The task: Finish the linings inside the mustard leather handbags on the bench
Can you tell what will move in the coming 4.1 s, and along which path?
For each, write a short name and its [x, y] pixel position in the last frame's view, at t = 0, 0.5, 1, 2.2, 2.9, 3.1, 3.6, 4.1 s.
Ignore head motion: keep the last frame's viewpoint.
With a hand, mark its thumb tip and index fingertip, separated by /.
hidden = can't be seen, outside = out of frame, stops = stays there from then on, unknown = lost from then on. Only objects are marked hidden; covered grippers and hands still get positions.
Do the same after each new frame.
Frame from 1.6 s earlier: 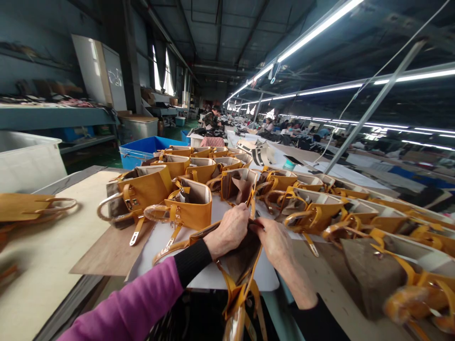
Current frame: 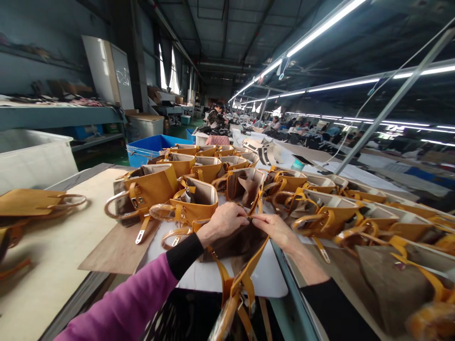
mustard leather handbag with brown lining: [239, 254] [238, 255] [241, 260] [264, 266] [256, 266] [255, 265] [254, 267] [252, 269]
right hand: [252, 221]/[244, 222] [252, 219]/[249, 223] [259, 223]/[258, 228] [278, 233]/[280, 243] [254, 226]/[255, 235] [255, 226]/[257, 236] [249, 227]/[249, 231] [240, 224]/[244, 231]

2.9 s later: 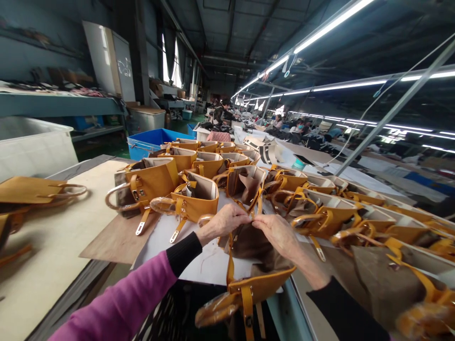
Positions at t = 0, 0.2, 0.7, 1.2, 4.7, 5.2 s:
mustard leather handbag with brown lining: [255, 260] [253, 260] [252, 262] [250, 264] [254, 275] [254, 272]
left hand: [249, 219]/[242, 228] [238, 210]/[231, 223] [237, 221]/[238, 226] [238, 221]/[239, 226] [231, 236]/[235, 238] [236, 239]/[239, 244]
right hand: [254, 222]/[254, 231] [254, 222]/[256, 232] [249, 223]/[249, 227] [240, 220]/[243, 226] [303, 297]/[304, 289] [288, 255]/[288, 255]

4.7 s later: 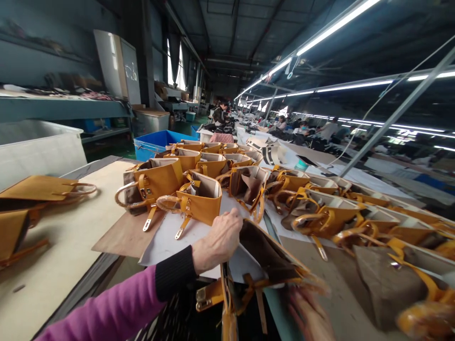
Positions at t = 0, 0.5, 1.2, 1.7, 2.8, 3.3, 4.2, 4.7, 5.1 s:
mustard leather handbag with brown lining: [256, 270] [256, 267] [257, 265] [252, 264] [249, 264] [251, 264] [249, 262] stops
left hand: [235, 231]/[238, 234] [239, 235]/[241, 240] [254, 241]/[262, 226] [251, 254]/[257, 253] [255, 259]/[254, 262] [257, 257]/[257, 261] [241, 234]/[246, 235] [244, 232]/[255, 228] [252, 226]/[254, 222]
right hand: [304, 293]/[306, 286] [290, 252]/[290, 252] [282, 243]/[284, 248] [284, 244]/[281, 244] [287, 247]/[282, 241] [285, 246]/[281, 241] [281, 244]/[283, 245] [279, 243]/[276, 232] [277, 235]/[274, 231]

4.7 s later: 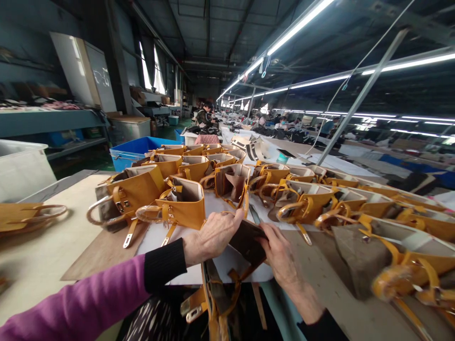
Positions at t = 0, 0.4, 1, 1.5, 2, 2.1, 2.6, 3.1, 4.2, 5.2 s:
mustard leather handbag with brown lining: [233, 260] [233, 257] [234, 258] [235, 255] [237, 253] [237, 252] [237, 252] [237, 251] [229, 254] [238, 258]
left hand: [227, 232]/[237, 226] [234, 224]/[236, 220] [232, 220]/[231, 225] [231, 215]/[231, 220] [231, 213]/[231, 218] [232, 212]/[232, 216] [232, 210]/[233, 214] [231, 210]/[234, 214] [227, 217]/[226, 221] unknown
right hand: [262, 236]/[258, 226] [260, 229]/[257, 225] [259, 232]/[258, 226] [258, 228]/[259, 228] [259, 221]/[258, 227] [261, 221]/[258, 224] [255, 222]/[253, 221] [254, 217]/[254, 223] [240, 214]/[235, 216] [269, 229]/[272, 240]

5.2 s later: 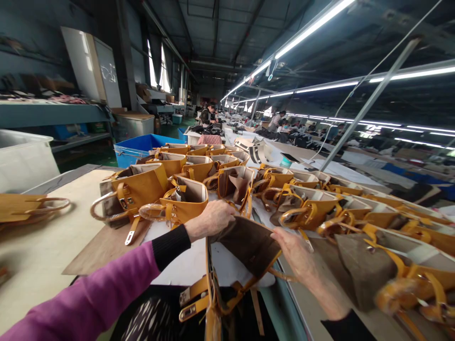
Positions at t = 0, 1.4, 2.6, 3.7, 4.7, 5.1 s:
mustard leather handbag with brown lining: [240, 262] [253, 272] [262, 274] [259, 271] stops
right hand: [273, 234]/[276, 245] [270, 232]/[276, 242] [266, 232]/[270, 231] [259, 220]/[254, 220] [259, 218]/[257, 225] [253, 217]/[252, 221]

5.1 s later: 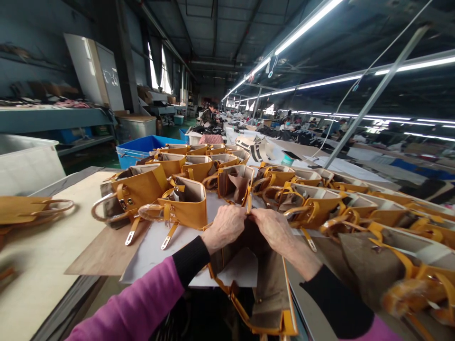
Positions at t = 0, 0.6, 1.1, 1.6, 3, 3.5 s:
mustard leather handbag with brown lining: [255, 268] [255, 270] [257, 279] [257, 280] [249, 277] [244, 275]
left hand: [239, 218]/[242, 221] [238, 224]/[235, 225] [236, 236]/[238, 235] [241, 228]/[244, 234] [233, 232]/[235, 229] [230, 232]/[229, 239]
right hand: [251, 216]/[250, 220] [267, 219]/[267, 230] [273, 228]/[273, 240] [271, 228]/[271, 236] [251, 228]/[251, 236] [242, 228]/[245, 236]

